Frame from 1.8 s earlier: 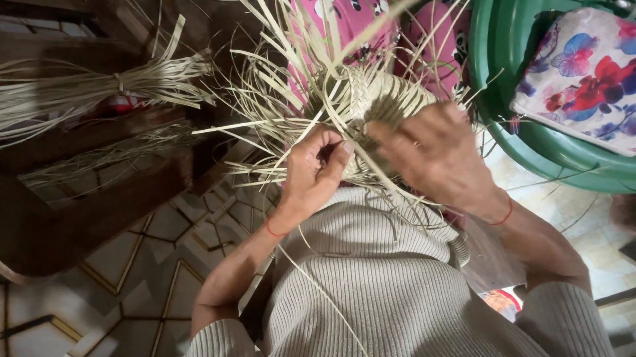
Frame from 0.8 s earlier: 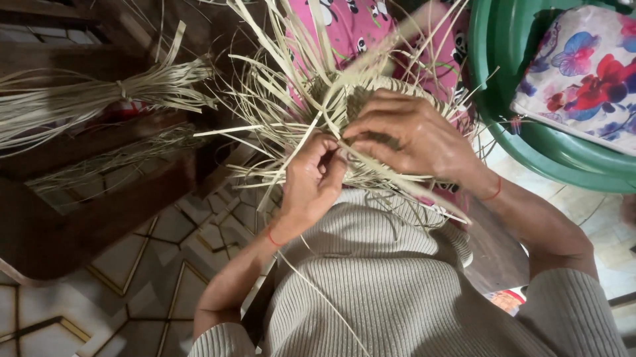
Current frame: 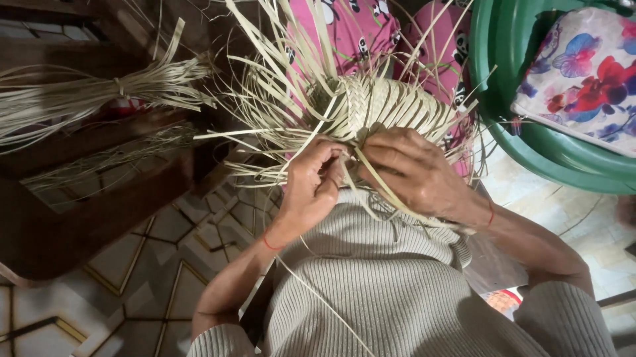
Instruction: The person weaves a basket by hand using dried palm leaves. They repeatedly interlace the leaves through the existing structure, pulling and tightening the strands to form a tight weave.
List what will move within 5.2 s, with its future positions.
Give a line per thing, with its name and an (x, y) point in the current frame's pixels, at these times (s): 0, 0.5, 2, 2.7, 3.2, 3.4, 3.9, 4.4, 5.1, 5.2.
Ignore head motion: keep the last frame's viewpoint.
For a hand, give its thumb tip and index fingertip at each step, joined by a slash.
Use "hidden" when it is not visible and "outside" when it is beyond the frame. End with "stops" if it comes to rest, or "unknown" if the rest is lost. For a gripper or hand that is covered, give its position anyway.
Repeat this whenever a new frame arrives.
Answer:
left hand: (343, 159)/(352, 157) (353, 162)/(356, 164) (346, 155)/(354, 148) (347, 157)/(355, 149) (356, 161)/(358, 158) (355, 165)/(357, 164) (346, 166)/(351, 170) (347, 170)/(353, 168) (360, 168)/(366, 167) (343, 176)/(348, 176)
right hand: (370, 173)/(380, 181) (378, 178)/(377, 170) (382, 151)/(368, 131) (364, 162)/(363, 152) (370, 161)/(371, 157) (370, 170)/(367, 161) (385, 178)/(364, 168) (381, 182)/(366, 172) (361, 170)/(359, 170) (361, 176)/(359, 174)

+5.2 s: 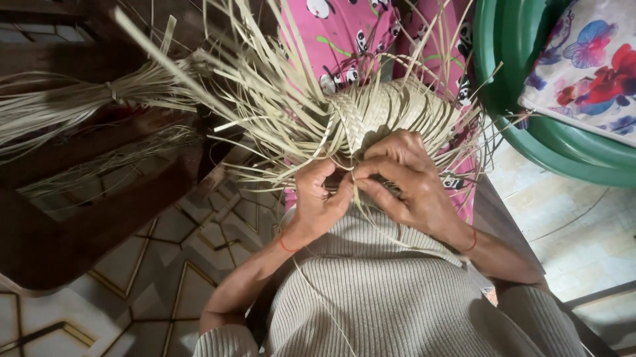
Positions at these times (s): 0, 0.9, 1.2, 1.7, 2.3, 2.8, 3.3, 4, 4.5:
left hand: (342, 176)/(346, 177) (326, 168)/(337, 163) (346, 132)/(347, 153) (353, 131)/(349, 156) (355, 130)/(351, 160) (354, 122)/(352, 151) (318, 172)/(330, 157) (346, 162)/(353, 151) (346, 164)/(355, 150)
right hand: (359, 181)/(357, 178) (361, 171)/(361, 168) (357, 173)/(357, 172) (354, 176)/(360, 171) (350, 184)/(363, 170) (358, 237)/(358, 230) (423, 191)/(406, 187) (425, 164)/(426, 168) (412, 169)/(406, 176)

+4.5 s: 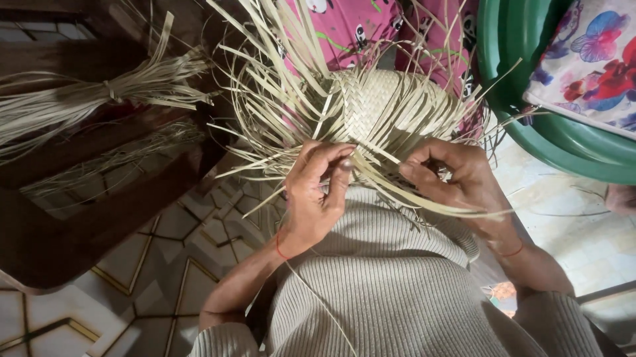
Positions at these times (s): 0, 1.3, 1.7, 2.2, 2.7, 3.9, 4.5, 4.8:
left hand: (345, 162)/(354, 148) (348, 163)/(349, 153) (347, 161)/(354, 151) (349, 163)/(352, 150) (350, 161)/(351, 149) (341, 156)/(343, 152) (341, 157)/(345, 158) (339, 157)/(342, 159)
right hand: (412, 167)/(407, 174) (395, 175)/(409, 196) (406, 178)/(404, 187) (433, 186)/(410, 193) (411, 170)/(399, 183) (358, 140)/(347, 137) outside/(347, 21) unknown

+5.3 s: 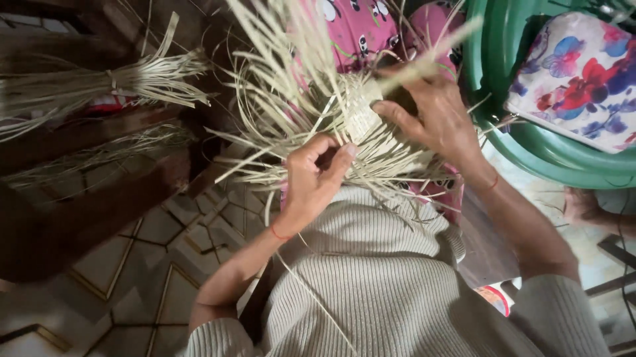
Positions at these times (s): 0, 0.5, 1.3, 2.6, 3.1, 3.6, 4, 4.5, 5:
partly woven palm leaf basket: (366, 116) (362, 133) (352, 138) (364, 143) (365, 137) (366, 138) (370, 140) (370, 142) (371, 137)
left hand: (352, 149)/(346, 160) (347, 164)/(337, 179) (331, 171)/(336, 178) (345, 175)/(347, 178) (349, 174)/(345, 178) (355, 171)/(352, 172) (350, 168)/(348, 171) stops
right hand: (383, 105)/(381, 74) (384, 135)/(396, 105) (359, 169)/(361, 168) (358, 189)/(363, 191) (363, 174)/(364, 167) (361, 197)/(364, 188) (375, 198)/(380, 197) (366, 184)/(382, 193) (395, 176)/(388, 175)

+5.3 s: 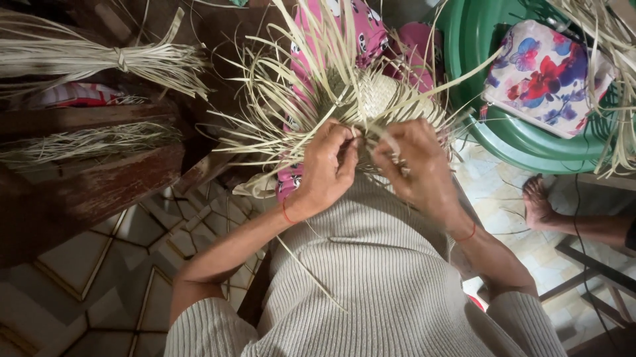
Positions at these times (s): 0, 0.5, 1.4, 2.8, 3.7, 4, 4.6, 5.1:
partly woven palm leaf basket: (374, 111) (364, 111) (373, 103) (379, 81) (376, 79) (374, 80) (384, 74) (396, 69)
left hand: (356, 142)/(356, 145) (355, 150)/(356, 147) (356, 132)/(350, 143) (371, 112)/(367, 99) (365, 102)/(364, 98) (355, 101)/(356, 96) (370, 90)/(368, 89) (369, 98)/(361, 105)
right hand: (379, 151)/(378, 150) (376, 135)/(372, 116) (491, 173)/(505, 184) (375, 93)/(368, 87) (373, 91)/(365, 81) (374, 101)/(372, 94) (405, 76)/(408, 71) (504, 76)/(503, 75)

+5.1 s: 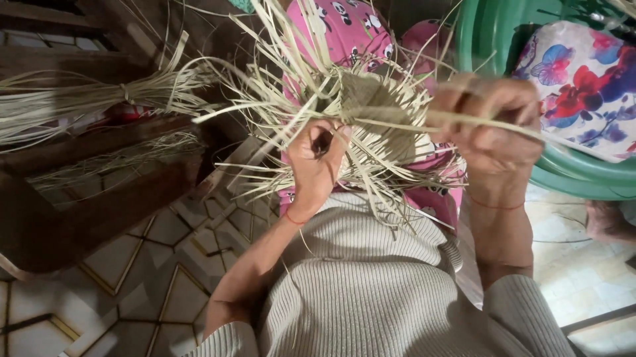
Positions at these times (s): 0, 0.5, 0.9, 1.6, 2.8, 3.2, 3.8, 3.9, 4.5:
partly woven palm leaf basket: (360, 112) (360, 115) (358, 119) (356, 123) (360, 121) (358, 121) (361, 125) (359, 127) (351, 126)
left hand: (346, 132)/(337, 140) (337, 151)/(338, 144) (334, 146)/(338, 143) (343, 166)/(340, 152) (335, 150)/(339, 155) (337, 152)/(342, 155) (341, 156)/(348, 158) (344, 159)/(349, 160) (338, 156)/(338, 163)
right hand: (466, 135)/(463, 135) (410, 135)/(408, 135) (368, 189)/(356, 181) (356, 138)/(355, 134) (353, 138)/(348, 129) (356, 162)/(350, 159) (359, 164)/(363, 164) (353, 155)/(355, 164) (347, 130)/(340, 122)

